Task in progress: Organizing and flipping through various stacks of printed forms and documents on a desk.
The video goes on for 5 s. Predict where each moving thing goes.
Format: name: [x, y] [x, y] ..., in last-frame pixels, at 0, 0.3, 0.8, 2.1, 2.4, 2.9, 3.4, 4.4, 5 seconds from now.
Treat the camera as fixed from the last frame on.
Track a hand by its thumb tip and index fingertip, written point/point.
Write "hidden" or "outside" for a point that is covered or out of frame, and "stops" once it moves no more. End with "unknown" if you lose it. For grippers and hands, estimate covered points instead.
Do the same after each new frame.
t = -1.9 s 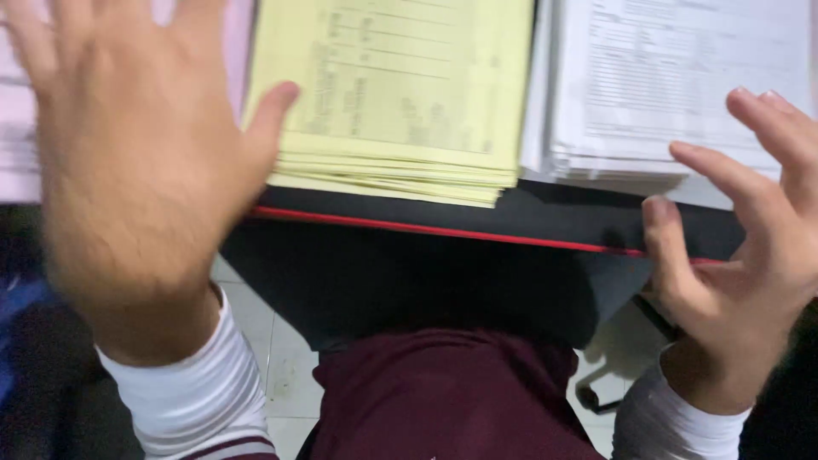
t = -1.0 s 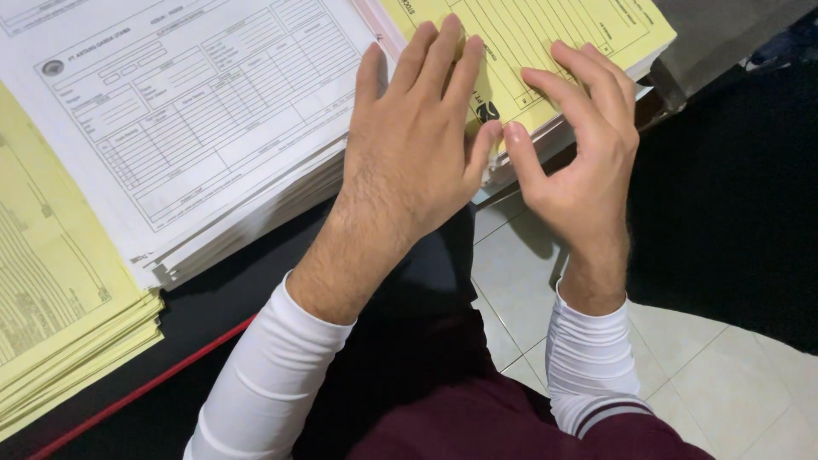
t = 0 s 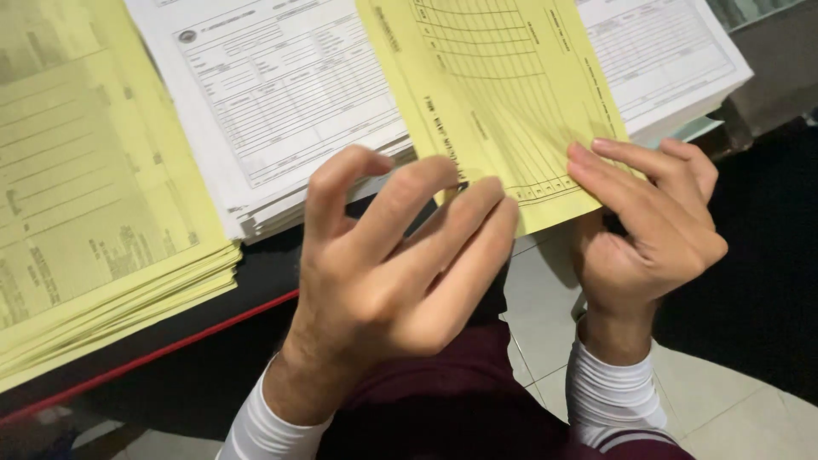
yellow stock issue note sheet: [492, 77] [254, 132] outside [28, 150] [34, 152] [68, 155] stops
left hand: [495, 182]/[490, 216] [184, 339]/[226, 306] [33, 391]/[65, 369] [55, 309]/[41, 274] [76, 298]/[62, 286] [130, 231]/[52, 166] [142, 238]/[74, 167] [161, 304]/[70, 235] [152, 237]/[90, 229]
right hand: [577, 162]/[566, 166] [465, 209]/[420, 215] [172, 281]/[149, 290] [149, 271]/[105, 262] [144, 280]/[103, 268] [139, 297]/[108, 266] [48, 228]/[32, 146] [28, 152]/[27, 94] [251, 289]/[221, 267]

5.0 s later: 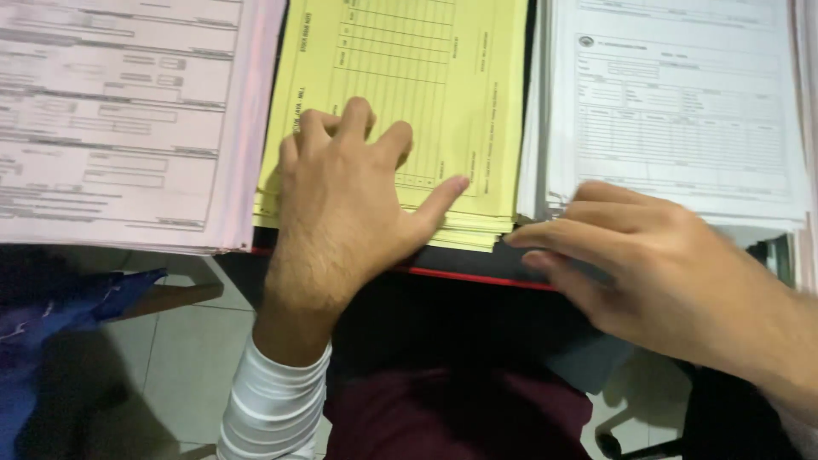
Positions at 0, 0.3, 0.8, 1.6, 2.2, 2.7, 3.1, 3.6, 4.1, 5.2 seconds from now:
white goods issue form sheet: hidden outside outside outside outside outside outside outside outside [728, 108]
left hand: [466, 183]/[401, 146] [631, 217]/[645, 166] [736, 254]/[736, 203] outside outside outside outside outside outside [651, 180]/[648, 182]
right hand: [534, 272]/[518, 240] [703, 257]/[782, 307] outside outside outside outside outside outside outside [799, 282]/[799, 273]

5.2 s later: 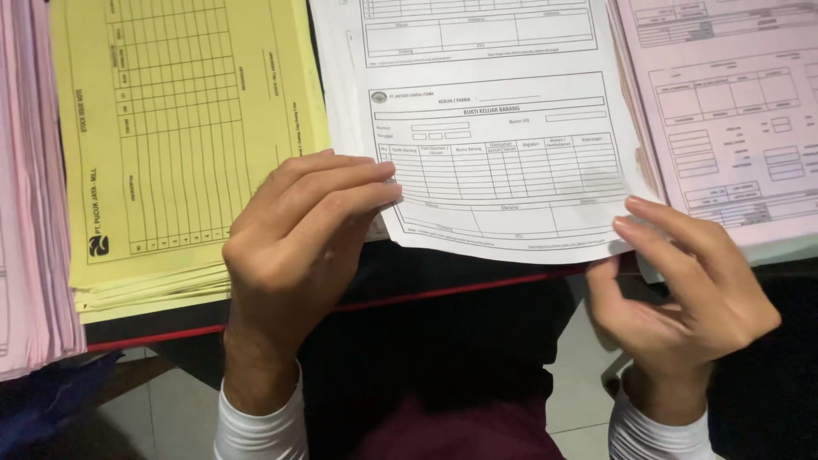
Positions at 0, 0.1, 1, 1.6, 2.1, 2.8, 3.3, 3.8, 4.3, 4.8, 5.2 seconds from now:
white goods issue form sheet: [483, 79] [465, 73] [453, 14] [453, 14] [451, 5] [453, 26] stops
left hand: [390, 189]/[394, 190] [380, 190]/[385, 189] [403, 195]/[398, 195] [411, 203]/[398, 193] [509, 108]/[528, 49] [484, 34]/outside outside unknown
right hand: [633, 229]/[622, 224] [607, 230]/[598, 224] [594, 160]/[583, 146] [505, 193]/[503, 164] [484, 187]/[498, 179] [451, 166]/[464, 107] [426, 195]/[441, 93] [418, 253]/[447, 120] [423, 262]/[470, 112] [455, 176]/[460, 76] [409, 51]/[438, 17]

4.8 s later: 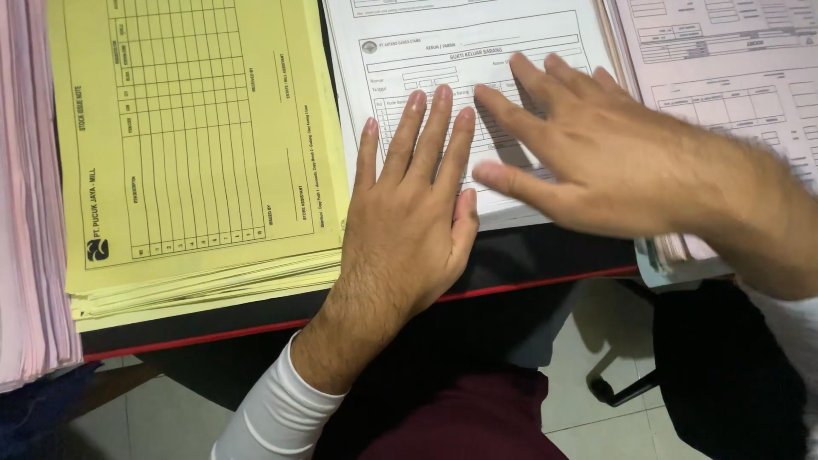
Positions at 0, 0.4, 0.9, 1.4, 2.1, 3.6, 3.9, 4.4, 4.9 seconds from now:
pink docket sheet: [729, 70] [729, 70] [729, 70] [729, 70] [729, 70] [688, 146] [556, 157] [426, 152] [347, 200]
left hand: [469, 192]/[468, 110] [464, 193]/[469, 124] [463, 197]/[467, 123] [465, 192]/[494, 117] [708, 232]/[730, 160] [643, 368]/[540, 225] [442, 275]/[389, 198] [302, 295]/[154, 277] [293, 285]/[300, 291]
right hand: [476, 178]/[477, 79] [425, 54]/[452, 22] [459, 81]/[463, 10] [573, 292]/[557, 226] [757, 240]/[757, 216] [685, 320]/[662, 296] [541, 282]/[532, 287] [570, 268]/[554, 268] [489, 296]/[497, 282]

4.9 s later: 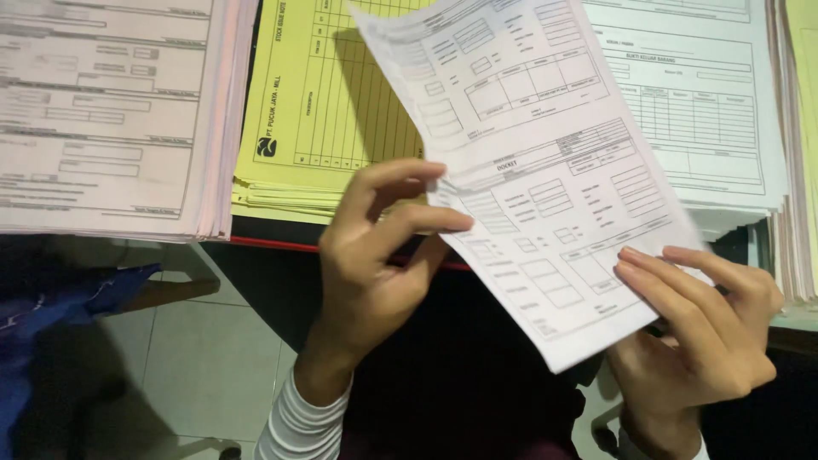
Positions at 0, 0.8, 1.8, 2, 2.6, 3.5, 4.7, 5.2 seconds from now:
pink docket sheet: [524, 153] [220, 110] [113, 46] [121, 37] [138, 35] [145, 36] stops
left hand: [447, 219]/[464, 222] [52, 219]/outside outside outside outside/[18, 196] [86, 242]/[86, 207] [111, 240]/[93, 217] [107, 246]/[90, 223]
right hand: [613, 279]/[621, 269] [340, 232]/[323, 259] [80, 203]/[67, 213] [100, 200]/[81, 213] [116, 219]/[66, 203] [111, 246]/[78, 192] [34, 74]/outside [86, 93]/[59, 7]

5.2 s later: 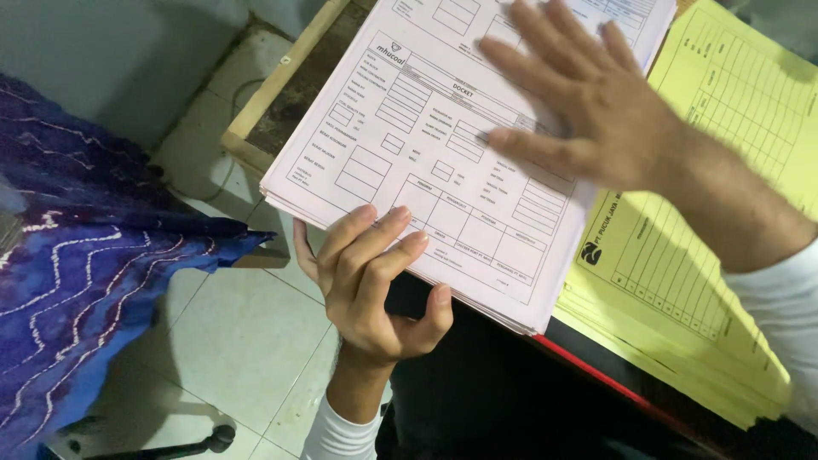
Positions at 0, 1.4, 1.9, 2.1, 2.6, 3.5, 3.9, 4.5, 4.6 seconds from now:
pale yellow form with flower logo: hidden outside outside outside outside outside [761, 217] [777, 181] [776, 184]
left hand: [445, 287]/[424, 250] outside outside outside outside [794, 437]/[794, 432] [698, 344]/[714, 346] [699, 314]/[728, 310] [722, 332]/[748, 312]
right hand: [497, 137]/[480, 39] outside outside outside outside outside outside [815, 352]/outside [812, 363]/outside

